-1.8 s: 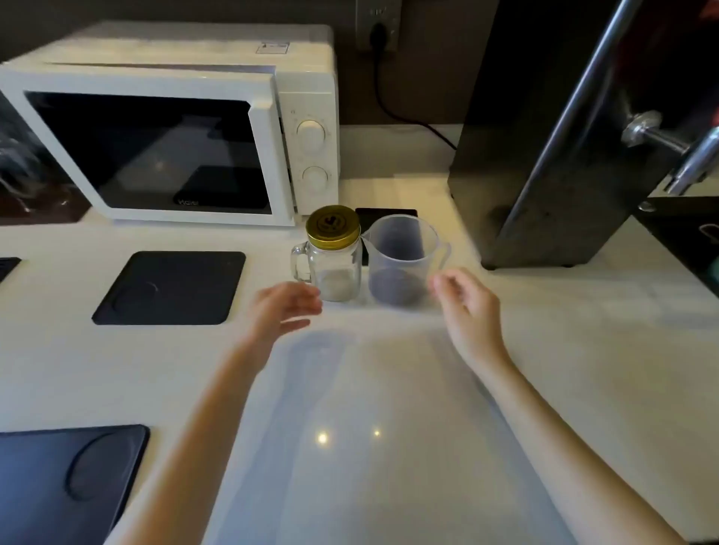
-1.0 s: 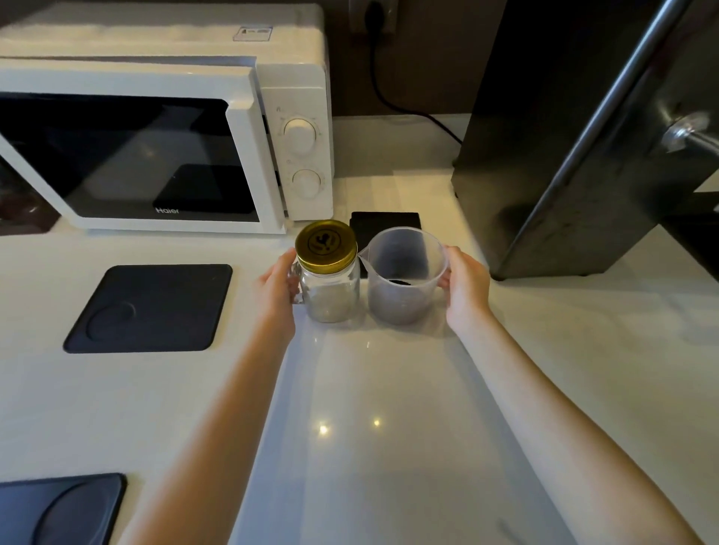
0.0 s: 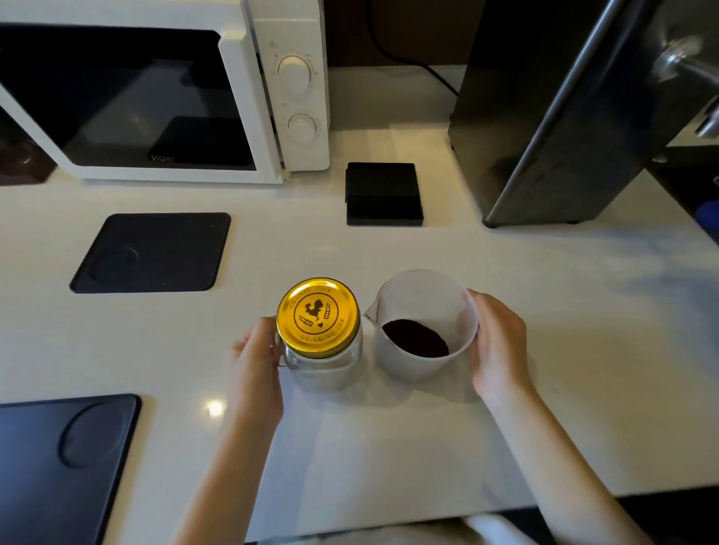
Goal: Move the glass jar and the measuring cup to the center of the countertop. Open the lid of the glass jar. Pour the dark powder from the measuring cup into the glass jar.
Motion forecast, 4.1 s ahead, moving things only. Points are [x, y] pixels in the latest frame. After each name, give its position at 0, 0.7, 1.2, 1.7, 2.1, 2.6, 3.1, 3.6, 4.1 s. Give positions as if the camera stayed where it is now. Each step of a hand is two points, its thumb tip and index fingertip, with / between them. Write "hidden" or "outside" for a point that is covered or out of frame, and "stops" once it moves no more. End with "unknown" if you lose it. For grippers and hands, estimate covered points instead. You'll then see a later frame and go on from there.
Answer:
glass mason jar with handle: [321, 354] [319, 352] [325, 347] [326, 342] [325, 343] [323, 341] [320, 337] [336, 337] [362, 328]
gold metal jar lid: [318, 316] [311, 317] [320, 259] [368, 255] [367, 274] stops
translucent plastic measuring cup: [422, 325] [424, 324] [424, 324] [424, 324] [424, 324] [424, 324] [422, 326] [441, 302] [449, 245]
left hand: [283, 321]/[290, 352] [283, 348]/[289, 333] [278, 349]/[291, 359] [280, 350]/[291, 358] [282, 351]/[293, 350] [283, 347]/[290, 338] [274, 332]/[289, 347] [298, 313]/[281, 363] [332, 295]/[320, 348]
right hand: [462, 298]/[490, 326] [296, 339]/[308, 269] [292, 314]/[291, 228] [368, 280]/[358, 234] [378, 300]/[363, 249] [447, 250]/[440, 257] [470, 294]/[468, 325] [482, 267]/[492, 293] [463, 195]/[488, 228]

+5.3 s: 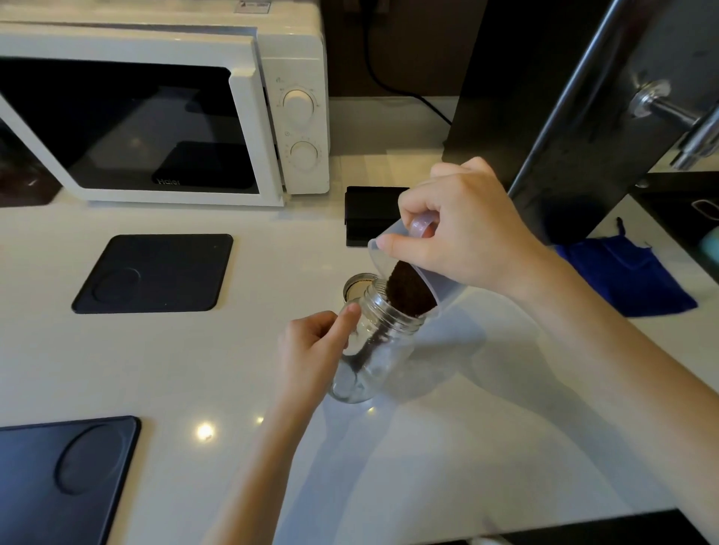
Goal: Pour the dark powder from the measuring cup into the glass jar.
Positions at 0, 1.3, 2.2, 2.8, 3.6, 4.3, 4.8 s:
translucent plastic measuring cup: [427, 258] [408, 257] [408, 257] [407, 256] [403, 252] [405, 249] [404, 244]
right hand: [375, 231]/[423, 241] [359, 232]/[411, 241] [360, 237]/[407, 246] [352, 240]/[397, 248] [352, 237]/[399, 248] [351, 236]/[394, 242] [344, 238]/[393, 247]

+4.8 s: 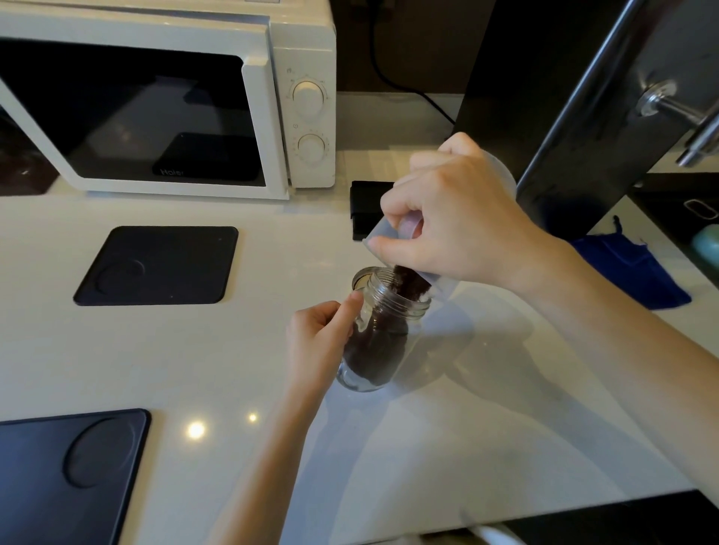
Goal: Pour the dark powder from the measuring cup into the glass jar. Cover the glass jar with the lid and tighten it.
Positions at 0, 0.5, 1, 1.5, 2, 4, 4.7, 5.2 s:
glass mason jar with handle: [381, 333] [381, 333] [381, 334] [374, 342] [362, 339] [363, 338] [363, 346] [361, 346]
gold metal jar lid: [367, 281] [367, 281] [367, 281] [367, 281] [367, 281] [376, 276] [359, 294] [365, 310]
translucent plastic measuring cup: [431, 234] [431, 233] [433, 229] [425, 259] [445, 295] [446, 319] stops
left hand: [357, 290]/[338, 341] [360, 290]/[341, 344] [358, 291]/[342, 347] [350, 298]/[335, 349] [325, 319]/[318, 356] [331, 378]/[309, 336] [360, 364]/[327, 290] [376, 364]/[344, 300]
right hand: [369, 227]/[422, 235] [376, 230]/[423, 237] [367, 236]/[422, 242] [401, 204]/[456, 220] [478, 258]/[462, 267] [351, 296]/[377, 275] [358, 329]/[369, 282] [363, 355]/[369, 289]

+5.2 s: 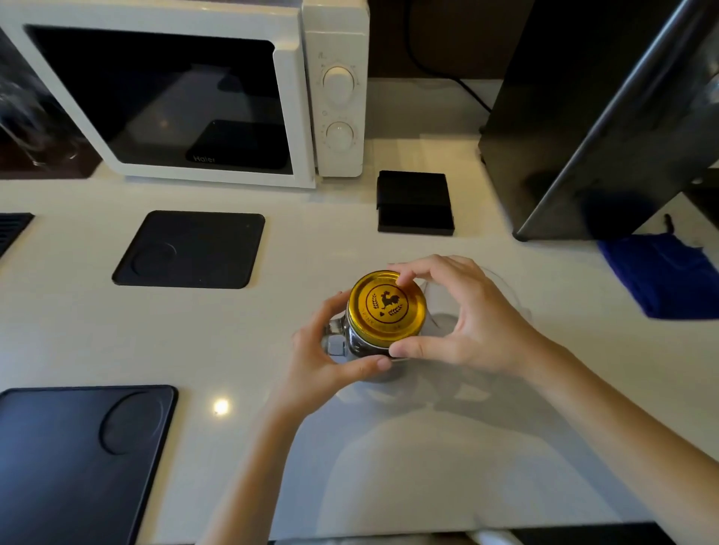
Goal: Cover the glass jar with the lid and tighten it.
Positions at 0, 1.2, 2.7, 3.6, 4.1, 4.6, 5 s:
glass mason jar with handle: [381, 339] [381, 340] [381, 342] [383, 344] [381, 342] [374, 338] [369, 287]
gold metal jar lid: [386, 305] [386, 305] [385, 310] [388, 311] [387, 311] [379, 306] [371, 251]
left hand: [395, 359]/[366, 292] [395, 357]/[367, 292] [395, 357]/[363, 293] [395, 360]/[367, 295] [394, 364]/[367, 297] [384, 357]/[359, 292] [381, 296]/[357, 244]
right hand: [383, 350]/[392, 283] [374, 347]/[404, 280] [382, 352]/[362, 275] [378, 351]/[363, 279] [369, 359]/[366, 276] [359, 346]/[360, 273] [351, 283]/[355, 223]

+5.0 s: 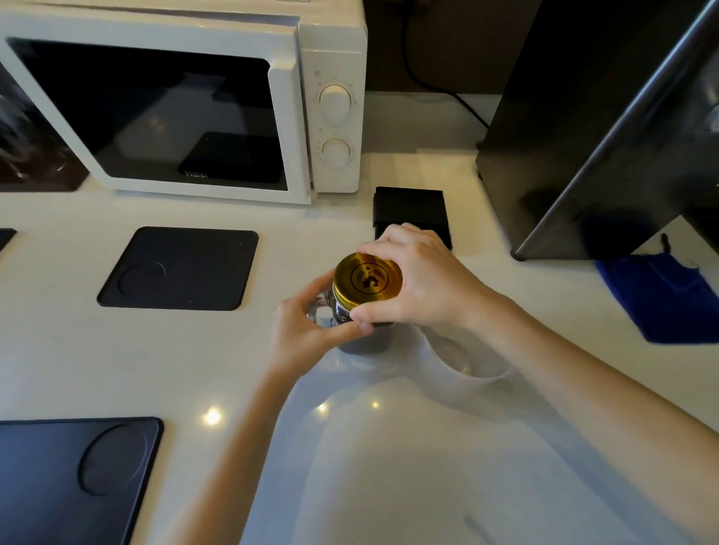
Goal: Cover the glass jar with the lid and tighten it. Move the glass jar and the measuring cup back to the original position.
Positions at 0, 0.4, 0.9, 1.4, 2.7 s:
glass mason jar with handle: [365, 316] [363, 262] [363, 249] stops
gold metal jar lid: [367, 280] [365, 225] [365, 210] stops
translucent plastic measuring cup: [469, 340] [469, 340] [469, 340] [469, 340] [444, 260]
left hand: [378, 328]/[354, 270] [376, 263]/[351, 224] [369, 245]/[347, 211] [355, 297]/[330, 264] [351, 365]/[346, 325]
right hand: [347, 314]/[351, 250] [347, 251]/[355, 200] [349, 235]/[356, 182] [457, 253]/[452, 244] [484, 221]/[476, 229]

